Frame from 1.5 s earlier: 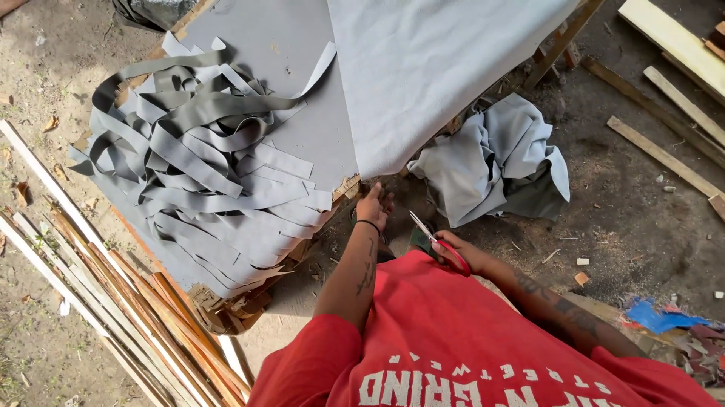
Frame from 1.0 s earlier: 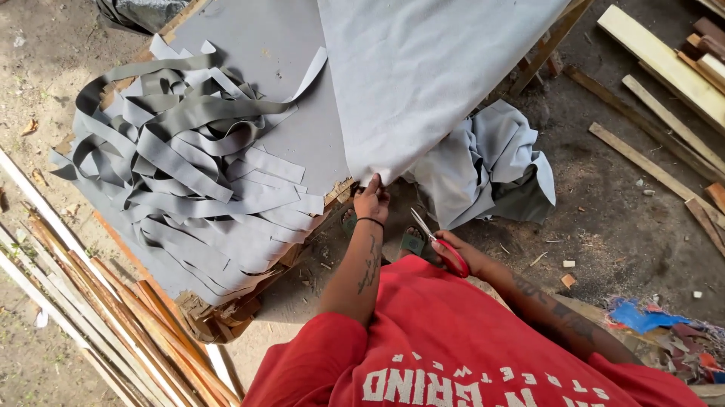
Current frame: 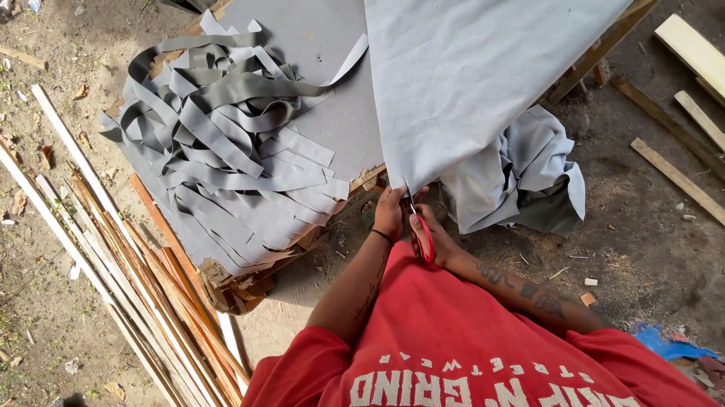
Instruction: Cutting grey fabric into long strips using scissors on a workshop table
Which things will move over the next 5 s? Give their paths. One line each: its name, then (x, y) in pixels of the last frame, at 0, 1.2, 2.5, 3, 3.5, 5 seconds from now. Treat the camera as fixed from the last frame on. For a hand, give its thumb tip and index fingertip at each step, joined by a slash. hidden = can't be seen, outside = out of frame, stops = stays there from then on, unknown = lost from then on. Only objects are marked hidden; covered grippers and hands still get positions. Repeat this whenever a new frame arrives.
red-handled scissors: (419, 227) (394, 173) (379, 151) (375, 136) (373, 77) (348, 20)
large grey fabric sheet: (470, 68) (459, 55) (445, 24) (449, 22) (457, 2) outside
left hand: (405, 188)/(408, 183) (386, 212)/(386, 217) (373, 124)/(367, 128) (371, 139)/(375, 148) (368, 149)/(375, 154) (379, 173)/(375, 161)
right hand: (412, 213)/(406, 211) (388, 156)/(387, 160) (372, 132)/(372, 141) (369, 117)/(370, 122) (363, 57)/(367, 66) outside/(340, 8)

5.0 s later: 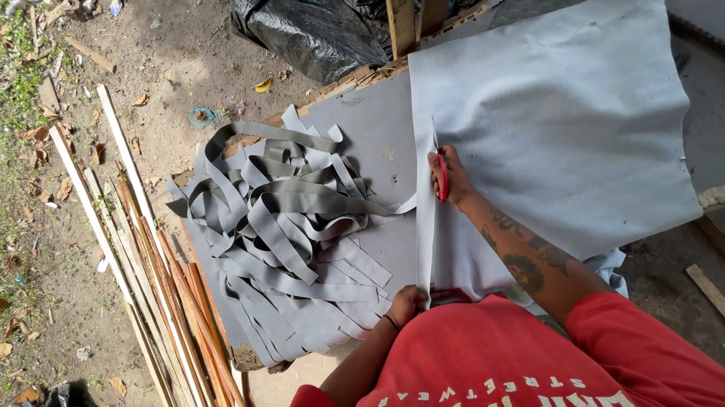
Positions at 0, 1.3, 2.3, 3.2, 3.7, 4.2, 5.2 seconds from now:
red-handled scissors: (439, 168) (441, 59) (493, 378) outside outside outside (436, 377)
large grey fabric sheet: (549, 141) (544, 139) (521, 196) (513, 235) (520, 280) (517, 289) (514, 289)
grey fabric strip: (425, 220) (419, 148) (351, 176) stops
left hand: (435, 305)/(432, 291) (423, 295)/(429, 297) (375, 304)/(379, 300) (431, 322)/(412, 311) (451, 373)/(443, 359) (443, 386)/(427, 358) (422, 400)/(425, 384)
right hand: (430, 148)/(433, 150) (426, 39)/(429, 42) (491, 366)/(485, 355) outside/(469, 395) outside/(458, 405) outside/(444, 396) (434, 368)/(427, 350)

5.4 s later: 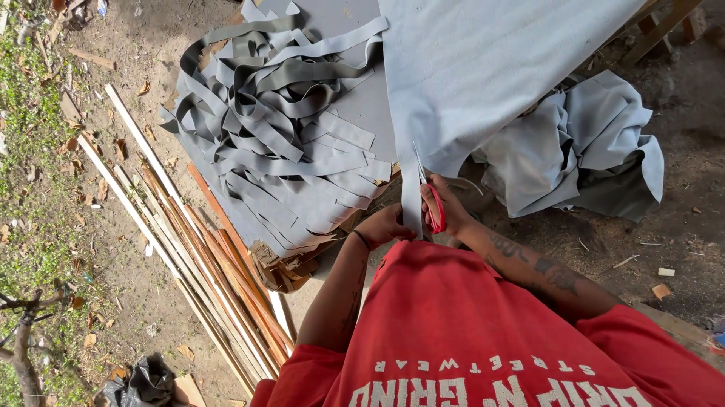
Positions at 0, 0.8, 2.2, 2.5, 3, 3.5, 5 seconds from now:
red-handled scissors: (432, 200) (420, 166) (402, 117) (398, 89) outside outside outside
large grey fabric sheet: (481, 62) (485, 30) outside outside outside outside outside
grey fabric strip: (410, 198) (406, 175) (401, 132) (398, 116) (401, 90) (391, 28) (257, 76)
left hand: (416, 237)/(418, 224) (410, 218)/(403, 197) (392, 152)/(398, 154) (392, 147)/(396, 153) (398, 160)/(400, 163) (389, 153)/(401, 155) (405, 98)/(393, 108)
right hand: (423, 187)/(420, 183) (411, 149)/(412, 151) (394, 97)/(396, 101) (390, 67)/(391, 72) outside outside outside

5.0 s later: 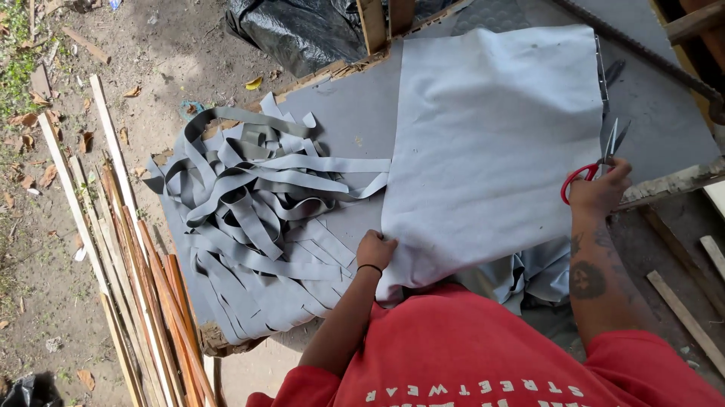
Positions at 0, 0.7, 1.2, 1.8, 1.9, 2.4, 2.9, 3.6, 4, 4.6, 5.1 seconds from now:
red-handled scissors: (594, 170) (663, 14) (525, 263) (423, 309) (421, 318) (397, 307) (381, 288) (374, 306) (373, 306) (374, 293) (370, 278)
large grey fabric sheet: (493, 147) (520, 97) (515, 118) (487, 149) (486, 148) (471, 165) (469, 184) (463, 200) (464, 209) (463, 214) (445, 227)
grey fabric strip: hidden hidden hidden hidden hidden hidden hidden hidden hidden (363, 286) (348, 290)
left hand: (395, 238)/(382, 240) (401, 93)/(381, 89) (390, 213)/(386, 207) (382, 202)/(356, 198) (378, 201)/(361, 198) (372, 208)/(371, 210) (365, 231)/(368, 239) (371, 266)/(373, 265) (367, 283)/(366, 294) (359, 314)/(356, 320) (345, 324)/(334, 333)
right hand: (573, 178)/(610, 161) (646, 42)/(686, 12) (514, 256)/(522, 240) (417, 297)/(414, 289) (414, 306)/(412, 299) (387, 296)/(386, 286) (370, 274)/(368, 269) (364, 293)/(368, 292) (366, 291)/(368, 291) (368, 276)/(371, 275) (367, 262)/(369, 262)

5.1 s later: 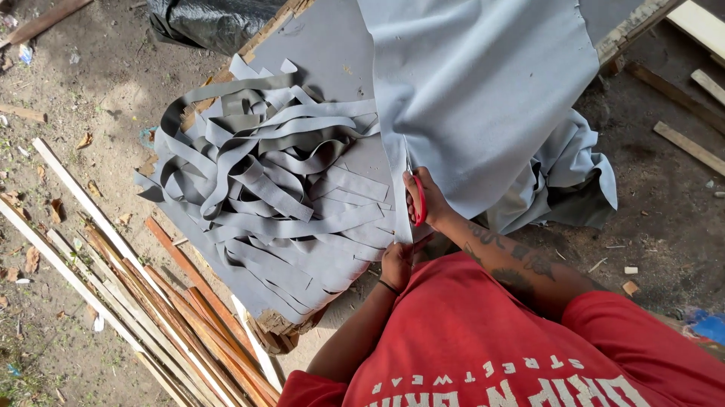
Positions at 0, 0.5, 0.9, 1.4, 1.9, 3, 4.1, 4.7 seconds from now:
red-handled scissors: (415, 190) (419, 199) (428, 203) (432, 215) (431, 209) (420, 164) (380, 81) (328, 40)
large grey fabric sheet: (481, 90) (476, 101) (482, 80) (480, 71) (478, 78) (473, 64) (467, 53) (443, 66)
grey fabric strip: (400, 203) (399, 216) (398, 205) (401, 189) (406, 194) (405, 177) (387, 160) (353, 130)
left hand: (407, 243)/(401, 256) (411, 246)/(401, 243) (396, 162)/(379, 158) (408, 188)/(408, 188) (413, 198)/(410, 199) (426, 225)/(419, 214) (419, 244)/(410, 233) (399, 242)/(394, 240)
right hand: (407, 172)/(407, 176) (408, 184)/(408, 188) (417, 185)/(415, 190) (418, 196)/(415, 205) (418, 193)/(414, 202) (409, 146)/(409, 152) (364, 60)/(368, 74) (307, 20)/(322, 41)

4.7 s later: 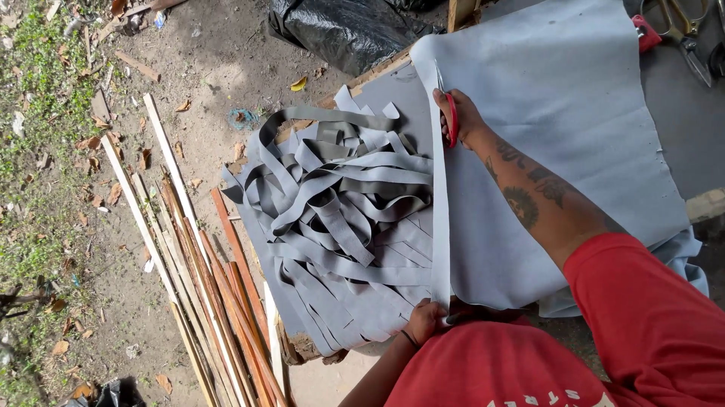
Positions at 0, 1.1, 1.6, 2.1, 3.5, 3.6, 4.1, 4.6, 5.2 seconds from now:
red-handled scissors: (447, 110) (409, 53) (573, 256) (569, 359) outside outside (450, 390) (450, 404) (454, 392)
large grey fabric sheet: (555, 153) (523, 152) (523, 152) (523, 178) (511, 230) (508, 231) (503, 232) (505, 222) (503, 221)
grey fabric strip: (439, 192) (412, 163) (321, 196) (339, 218) hidden hidden hidden hidden hidden
left hand: (452, 317)/(447, 312) (415, 275)/(422, 278) (348, 252)/(339, 256) (498, 322)/(475, 311) (439, 373)/(422, 337) (437, 372)/(422, 338) (434, 377)/(426, 347) (429, 355)/(430, 353) (430, 372)/(431, 376)
right hand: (434, 88)/(440, 107) (391, 33)/(397, 44) (558, 240)/(549, 241) (556, 354)/(548, 347) outside outside (441, 376)/(438, 386) (440, 382)/(436, 396) (456, 382)/(434, 385)

